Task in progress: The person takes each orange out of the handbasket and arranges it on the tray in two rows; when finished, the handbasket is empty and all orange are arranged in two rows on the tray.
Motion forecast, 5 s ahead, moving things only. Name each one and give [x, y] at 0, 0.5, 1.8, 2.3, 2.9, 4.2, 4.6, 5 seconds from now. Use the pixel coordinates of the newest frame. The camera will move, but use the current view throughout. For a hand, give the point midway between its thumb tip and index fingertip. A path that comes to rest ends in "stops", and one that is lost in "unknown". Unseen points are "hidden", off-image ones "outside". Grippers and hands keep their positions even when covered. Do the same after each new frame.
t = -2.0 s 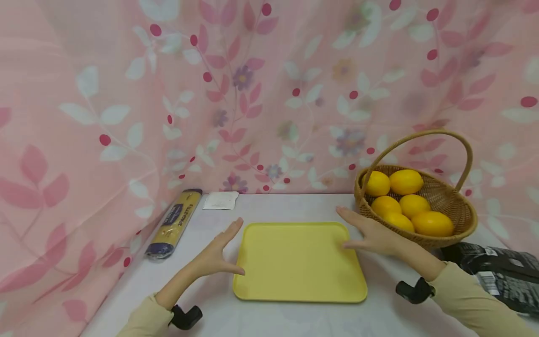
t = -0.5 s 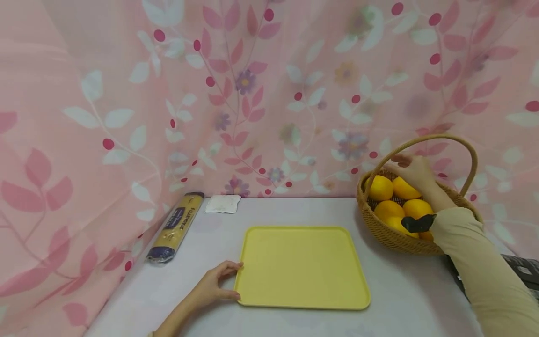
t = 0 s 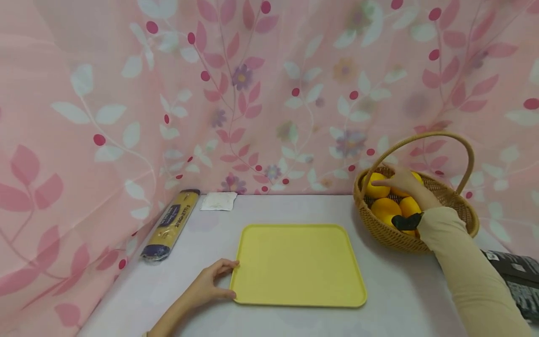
round orange: [376, 185] [375, 185] [381, 179] [388, 181] [400, 182] [344, 186] [317, 191] [297, 193]
right hand: [376, 172] [378, 183] [382, 173] [394, 176] [409, 177] [350, 181] [321, 186] [302, 188]

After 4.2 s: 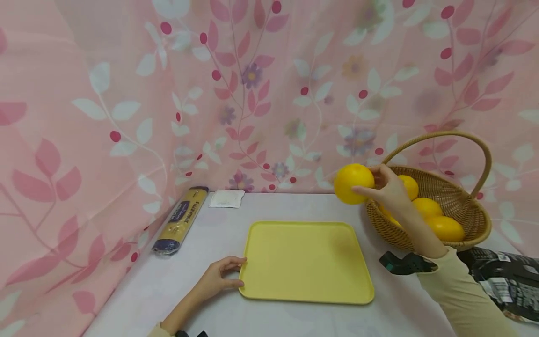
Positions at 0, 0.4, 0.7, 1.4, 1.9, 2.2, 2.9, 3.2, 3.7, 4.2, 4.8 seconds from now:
round orange: [354, 184] [326, 188] [306, 191] [277, 207] [268, 217] [266, 220] [264, 224] stops
right hand: [359, 179] [330, 184] [310, 186] [280, 204] [269, 216] [268, 220] [264, 222] [263, 221] [259, 222] [258, 221] [270, 206]

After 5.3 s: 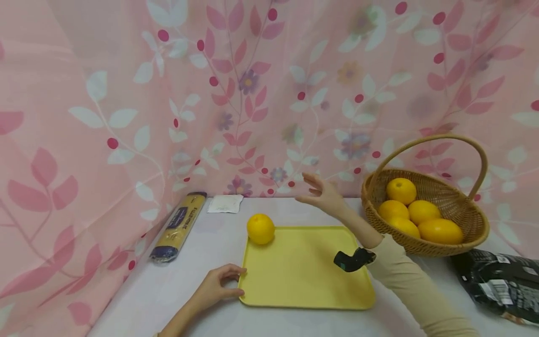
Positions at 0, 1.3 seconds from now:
right hand: [298, 185] [407, 154]

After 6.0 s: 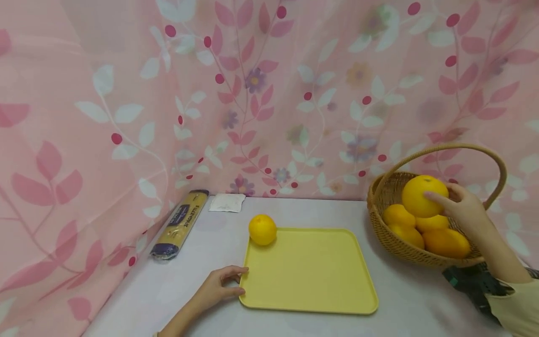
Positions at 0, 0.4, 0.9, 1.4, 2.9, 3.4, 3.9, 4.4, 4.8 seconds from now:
round orange: [424, 196] [417, 197] [367, 198] [330, 207] [304, 228] stops
right hand: [436, 190] [424, 191] [373, 192] [334, 200] [304, 222] [305, 222] [304, 226] [306, 227] [325, 213]

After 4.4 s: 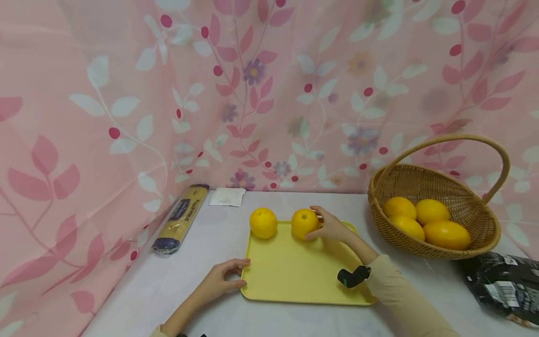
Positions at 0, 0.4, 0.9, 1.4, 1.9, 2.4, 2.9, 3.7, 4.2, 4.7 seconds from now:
round orange: [399, 209] [399, 209] [399, 209] [399, 209] [399, 209] [399, 209] [400, 209] [400, 202] [403, 192] [407, 182]
right hand: [307, 221] [326, 207] [393, 180] [421, 168] [411, 173] [403, 188] [401, 207] [401, 197] unknown

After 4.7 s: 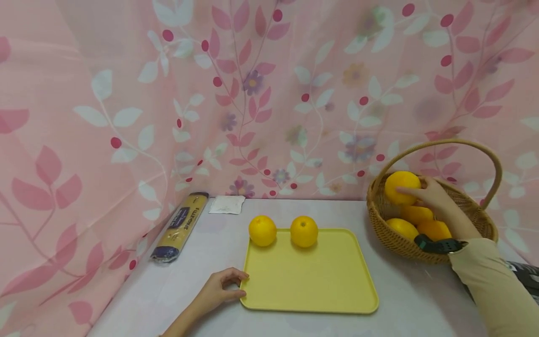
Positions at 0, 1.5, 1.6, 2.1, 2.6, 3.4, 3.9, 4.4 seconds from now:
round orange: [403, 188] [376, 200] [369, 204] [353, 221] [343, 230] stops
right hand: [408, 180] [381, 199] [374, 203] [355, 219] [345, 228] [345, 230] [349, 230] [367, 206]

